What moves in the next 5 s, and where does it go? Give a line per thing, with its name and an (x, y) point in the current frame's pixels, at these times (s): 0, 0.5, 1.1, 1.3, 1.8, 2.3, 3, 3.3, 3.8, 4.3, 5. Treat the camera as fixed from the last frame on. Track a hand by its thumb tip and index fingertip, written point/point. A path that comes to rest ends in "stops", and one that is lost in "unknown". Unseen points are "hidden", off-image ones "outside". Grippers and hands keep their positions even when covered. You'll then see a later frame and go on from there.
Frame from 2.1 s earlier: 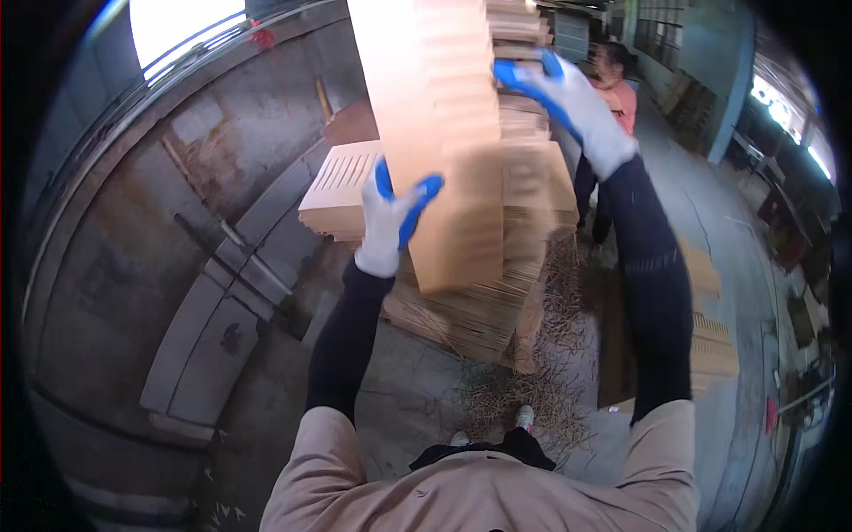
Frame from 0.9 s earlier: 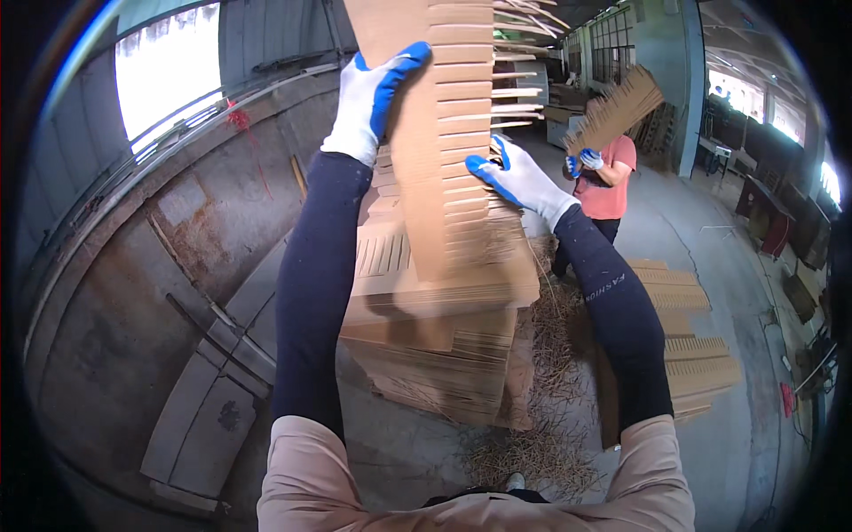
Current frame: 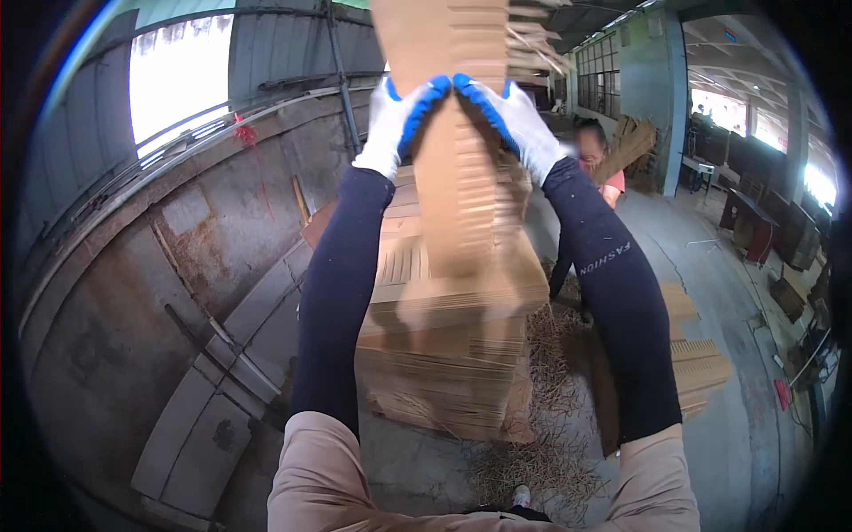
stack of slotted cardboard sheets: (459, 113) (459, 129) (618, 311) (639, 392) (642, 423) (649, 402) (541, 369) (569, 371) (590, 384) (596, 384) (590, 365)
left hand: (441, 81)/(427, 72) (453, 105)/(436, 90) (581, 338)/(589, 295) (579, 416)/(595, 379) (592, 445)/(595, 420) (614, 422)/(612, 402) (521, 384)/(524, 373) (534, 400)/(537, 381) (552, 400)/(554, 388) (559, 404)/(560, 385) (541, 393)/(559, 359)
right hand: (467, 83)/(488, 83) (463, 95)/(495, 94) (813, 316)/(827, 242) (706, 397)/(735, 329) (694, 438)/(709, 432) (704, 402)/(712, 405) (655, 385)/(663, 371) (614, 386)/(636, 362) (640, 406)/(657, 416) (648, 382)/(649, 402) (655, 392)/(648, 398)

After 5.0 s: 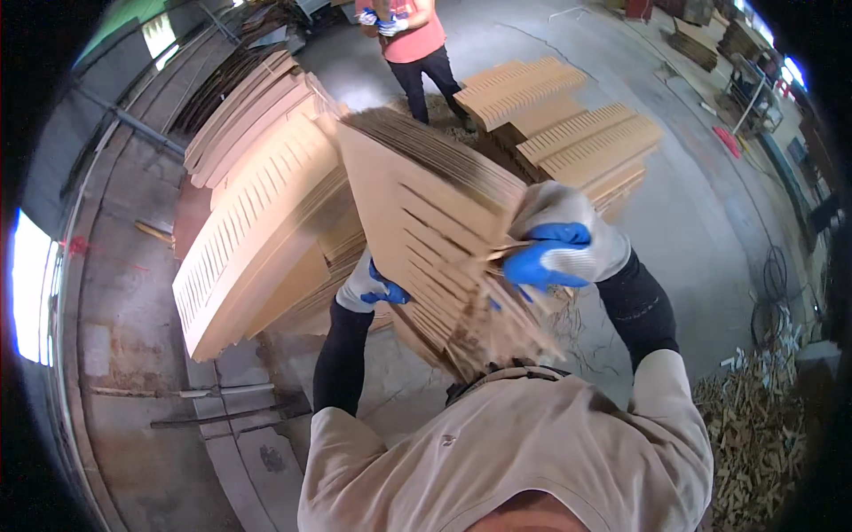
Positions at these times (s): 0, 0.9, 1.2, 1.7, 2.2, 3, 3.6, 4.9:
stack of slotted cardboard sheets: (426, 239) (420, 237) (437, 237) (447, 224) (377, 234) (423, 236) (416, 235) (416, 231)
left hand: (400, 292)/(410, 229) (398, 278)/(397, 244) (402, 285)/(407, 243) (429, 266)/(419, 231) (358, 269)/(362, 249) (393, 282)/(397, 258) (395, 275)/(396, 252) (392, 270)/(390, 245)
right hand: (522, 270)/(526, 267) (510, 228)/(520, 177) (519, 240)/(540, 232) (516, 206)/(533, 215) (559, 259)/(564, 242) (514, 221)/(512, 209) (559, 233)/(555, 171) (545, 262)/(542, 190)

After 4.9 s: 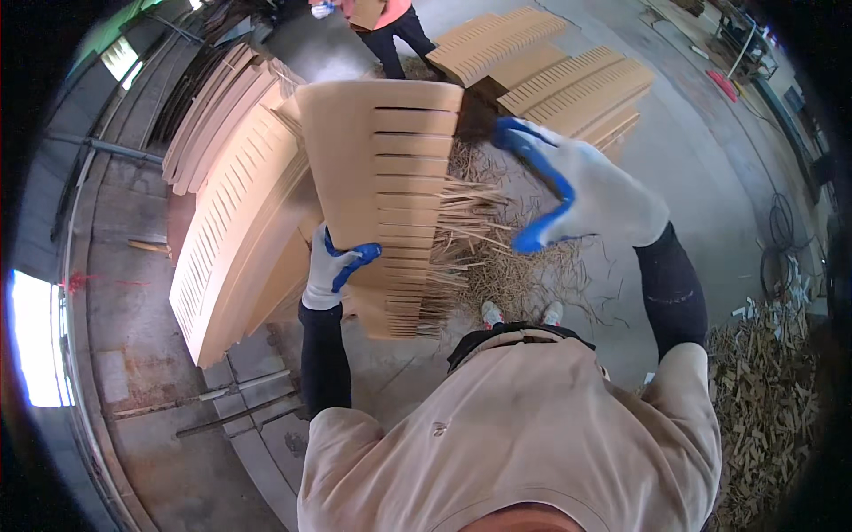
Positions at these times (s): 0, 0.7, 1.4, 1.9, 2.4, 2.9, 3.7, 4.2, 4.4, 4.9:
stack of slotted cardboard sheets: (386, 206) (392, 197) (365, 197) (425, 199) (428, 188) (360, 188) (383, 195) (367, 189) (385, 198) (321, 197)
left hand: (365, 251)/(362, 225) (373, 247)/(374, 201) (338, 242)/(342, 219) (385, 251)/(393, 213) (387, 244)/(393, 209) (337, 241)/(337, 215) (351, 241)/(353, 197) (341, 236)/(346, 216) (347, 246)/(343, 200) (297, 226)/(304, 213)
right hand: (525, 227)/(513, 146) (475, 216)/(499, 207) (550, 243)/(545, 192) (495, 246)/(494, 228) (503, 236)/(505, 212) (537, 219)/(545, 187) (482, 242)/(485, 239) (476, 260)/(474, 178) (452, 262)/(482, 229) (517, 265)/(522, 217)

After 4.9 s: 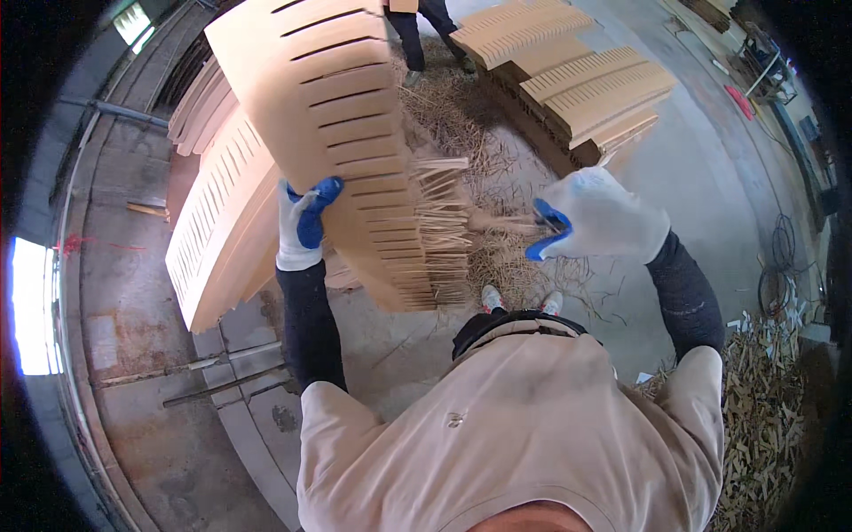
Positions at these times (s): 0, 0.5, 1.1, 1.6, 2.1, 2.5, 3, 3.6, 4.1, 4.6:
stack of slotted cardboard sheets: (343, 153) (417, 158) (385, 137) (376, 135) (438, 135) (405, 130) (437, 147) (435, 153) (359, 136) (437, 120)
left hand: (316, 180)/(322, 168) (369, 199)/(383, 165) (338, 166)/(340, 133) (339, 154)/(330, 123) (383, 152)/(385, 120) (366, 140)/(372, 123) (381, 147)/(369, 93) (376, 116)/(375, 85) (321, 101)/(324, 87) (389, 119)/(372, 85)
right hand: (546, 240)/(552, 194) (496, 235)/(515, 214) (528, 209)/(523, 136) (553, 244)/(540, 209) (508, 226)/(518, 208) (525, 222)/(516, 152) (488, 230)/(516, 209) (498, 204)/(516, 211) (569, 239)/(566, 210) (462, 199)/(460, 147)

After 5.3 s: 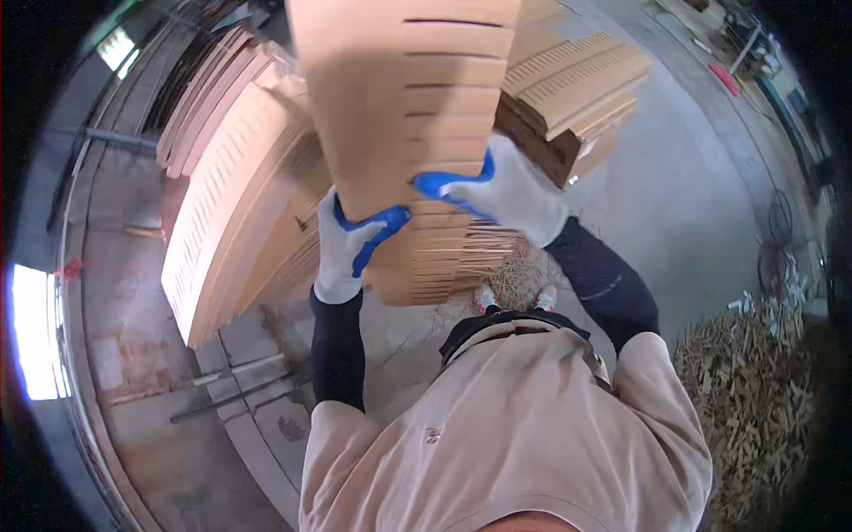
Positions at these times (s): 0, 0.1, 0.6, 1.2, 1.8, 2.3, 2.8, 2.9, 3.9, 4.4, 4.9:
stack of slotted cardboard sheets: (410, 146) (399, 154) (426, 160) (363, 154) (336, 162) (434, 100) (360, 151) (373, 152) (414, 174) (334, 163) (374, 167)
left hand: (385, 219)/(378, 181) (380, 214)/(372, 178) (379, 221)/(385, 175) (338, 190)/(339, 164) (306, 181)/(302, 153) (397, 194)/(389, 143) (340, 174)/(337, 157) (348, 178)/(345, 155) (350, 183)/(360, 141) (296, 161)/(296, 138) (314, 188)/(313, 142)
right hand: (439, 197)/(434, 143) (474, 198)/(453, 152) (495, 238)/(476, 208) (490, 205)/(479, 134) (512, 222)/(527, 212) (487, 243)/(474, 211) (490, 220)/(481, 145) (472, 224)/(465, 161) (469, 245)/(494, 241) (521, 209)/(528, 182) (463, 235)/(451, 208)

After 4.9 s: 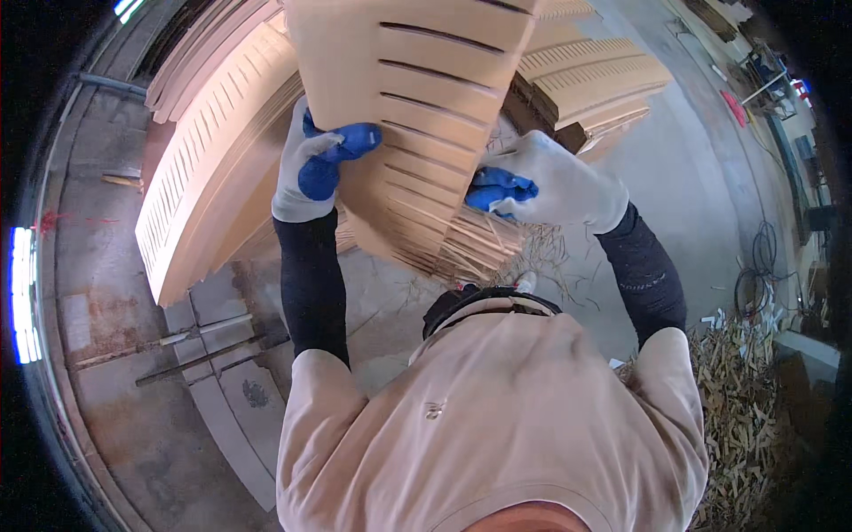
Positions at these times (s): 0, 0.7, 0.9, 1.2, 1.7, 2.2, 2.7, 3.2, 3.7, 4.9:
stack of slotted cardboard sheets: (406, 120) (448, 122) (434, 131) (409, 111) (387, 106) (420, 128) (422, 131) (350, 113) (398, 129) (342, 149)
left hand: (333, 132)/(337, 84) (383, 116)/(379, 74) (364, 122)/(368, 85) (360, 100)/(362, 74) (334, 97)/(330, 72) (351, 114)/(351, 73) (346, 91)/(356, 70) (303, 93)/(293, 72) (319, 131)/(319, 82) (327, 188)/(339, 170)
right hand: (493, 209)/(481, 179) (491, 210)/(512, 189) (495, 228)/(515, 221) (508, 197)/(536, 193) (493, 210)/(497, 146) (478, 227)/(504, 203) (492, 227)/(486, 214) (548, 188)/(546, 143) (494, 228)/(504, 210) (435, 266)/(446, 233)

